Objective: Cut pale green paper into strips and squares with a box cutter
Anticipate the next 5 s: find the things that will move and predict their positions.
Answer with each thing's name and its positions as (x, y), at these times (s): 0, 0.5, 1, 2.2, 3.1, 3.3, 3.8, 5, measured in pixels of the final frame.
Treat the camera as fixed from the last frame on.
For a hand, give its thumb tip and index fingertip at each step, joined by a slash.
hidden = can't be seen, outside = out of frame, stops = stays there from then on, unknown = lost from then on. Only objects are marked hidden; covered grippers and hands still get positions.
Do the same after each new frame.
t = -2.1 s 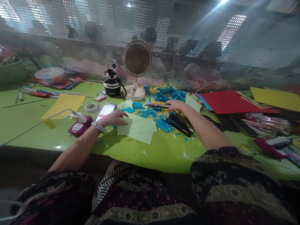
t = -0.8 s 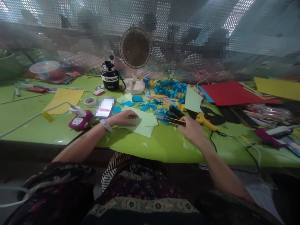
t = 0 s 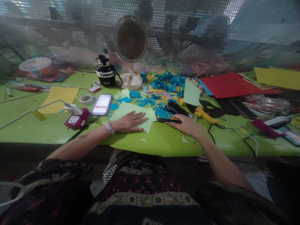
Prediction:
yellow and black box cutter: (171, 121) (170, 121) (168, 123) (164, 123) (158, 123) (158, 124) (157, 124) (147, 124)
left hand: (142, 130)/(148, 119) (142, 130)/(148, 118) (142, 130)/(148, 117) (143, 122)/(148, 113) (133, 120)/(141, 118) (133, 120)/(141, 118) (124, 121)/(127, 119) (124, 120)/(128, 119)
right hand: (168, 122)/(171, 121) (167, 123)/(170, 121) (164, 124)/(167, 122) (162, 126)/(163, 123) (156, 126)/(159, 123) (157, 127)/(159, 124) (156, 127)/(159, 124) (145, 127)/(150, 124)

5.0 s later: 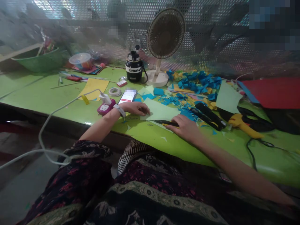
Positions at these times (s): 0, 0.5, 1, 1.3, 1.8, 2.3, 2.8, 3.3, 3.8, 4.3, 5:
yellow and black box cutter: (169, 124) (165, 124) (161, 131) (168, 134) stops
pale green paper sheet: (159, 112) (159, 113) (162, 113) (164, 115) (164, 114) (164, 114) (164, 114) (163, 112) (164, 111) (165, 108) (166, 106)
pale green paper strip: hidden hidden hidden (164, 115) (162, 117) (165, 108) (173, 89) (172, 91) (177, 92) stops
left hand: (145, 116)/(149, 115) (145, 115)/(149, 115) (146, 116)/(149, 115) (149, 120)/(147, 112) (149, 118)/(151, 111) (149, 101)/(144, 102) (145, 104)/(145, 104) (149, 116)/(146, 106) (152, 120)/(155, 112) (154, 117)/(153, 119) (156, 111)/(159, 99)
right hand: (166, 126)/(172, 125) (162, 126)/(167, 125) (160, 135)/(165, 132) (170, 122)/(172, 118) (170, 120)/(171, 117) (177, 107)/(180, 108) (179, 92)/(182, 91) (175, 99)/(176, 96) (173, 120)/(169, 120) (172, 126)/(169, 118) (172, 115)/(167, 114)

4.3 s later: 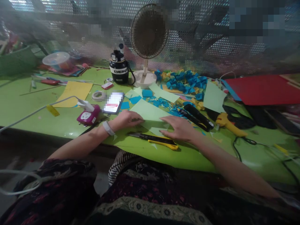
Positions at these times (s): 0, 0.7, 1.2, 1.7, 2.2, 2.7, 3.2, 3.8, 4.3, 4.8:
pale green paper sheet: (150, 116) (149, 116) (141, 109) (153, 111) (148, 113) (148, 112) (157, 109) (160, 110) (159, 110) (157, 113)
left hand: (143, 122)/(142, 123) (143, 117)/(147, 102) (149, 114)/(151, 101) (154, 107)/(152, 96) (152, 105)/(150, 101) (150, 103)/(147, 102) (142, 97)/(138, 95) (141, 96)/(137, 94) (139, 95)/(138, 94) (142, 105)/(138, 103)
right hand: (161, 129)/(159, 121) (161, 119)/(156, 118) (158, 123)/(154, 121) (163, 116)/(163, 117) (161, 116)/(164, 119) (160, 118)/(165, 117) (164, 114)/(167, 107) (165, 112)/(167, 110) (168, 111)/(172, 109) (170, 112)/(175, 110)

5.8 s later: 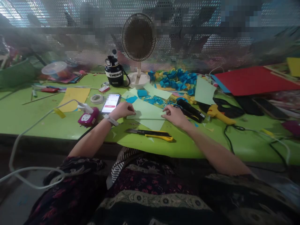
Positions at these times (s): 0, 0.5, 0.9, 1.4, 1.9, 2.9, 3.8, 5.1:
left hand: (135, 114)/(133, 114) (135, 113)/(142, 113) (135, 116)/(144, 117) (140, 118)/(151, 118) (128, 121)/(140, 120) (148, 132)/(151, 120) (138, 131)/(143, 120) (131, 135)/(134, 119)
right hand: (162, 116)/(162, 112) (162, 116)/(160, 109) (161, 116)/(157, 117) (162, 116)/(155, 117) (166, 118)/(157, 118) (161, 119)/(156, 115) (166, 130)/(162, 119) (154, 123)/(165, 123)

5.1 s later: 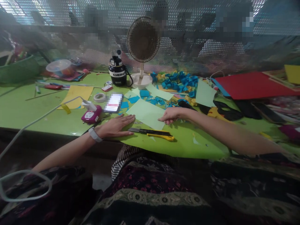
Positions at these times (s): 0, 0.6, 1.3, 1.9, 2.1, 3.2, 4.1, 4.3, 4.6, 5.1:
yellow and black box cutter: (154, 133) (154, 133) (154, 133) (154, 133) (154, 133) (187, 122) (181, 124) (182, 125) (181, 126) (178, 126)
left hand: (132, 134)/(136, 119) (162, 120)/(151, 122) (139, 120)/(127, 122) (131, 120)/(120, 122) (131, 113)/(122, 118) (158, 126)/(160, 115) stops
right hand: (155, 123)/(166, 123) (161, 122)/(173, 123) (162, 122)/(172, 124) (168, 121)/(175, 123) (164, 120)/(169, 123) (185, 124)/(188, 123) (183, 127)/(182, 125) (182, 127)/(181, 126) (180, 127)/(180, 126) (177, 128)/(176, 126)

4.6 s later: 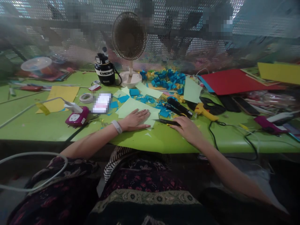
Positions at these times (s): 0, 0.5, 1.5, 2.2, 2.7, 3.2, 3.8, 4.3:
yellow and black box cutter: (170, 122) (167, 123) (163, 121) (157, 121) (157, 122) (151, 119) (147, 120) (148, 122)
left hand: (149, 126)/(151, 113) (150, 126)/(151, 113) (137, 125)/(142, 114) (138, 127)/(141, 112) (135, 124)/(139, 111) (130, 128)/(135, 113) (130, 128)/(135, 113) (123, 117)/(129, 112)
right hand: (170, 124)/(170, 122) (167, 125)/(166, 123) (162, 123)/(163, 121) (157, 122)/(157, 120) (158, 124)/(158, 123) (150, 122)/(150, 120) (146, 123)/(147, 121) (149, 124)/(149, 123)

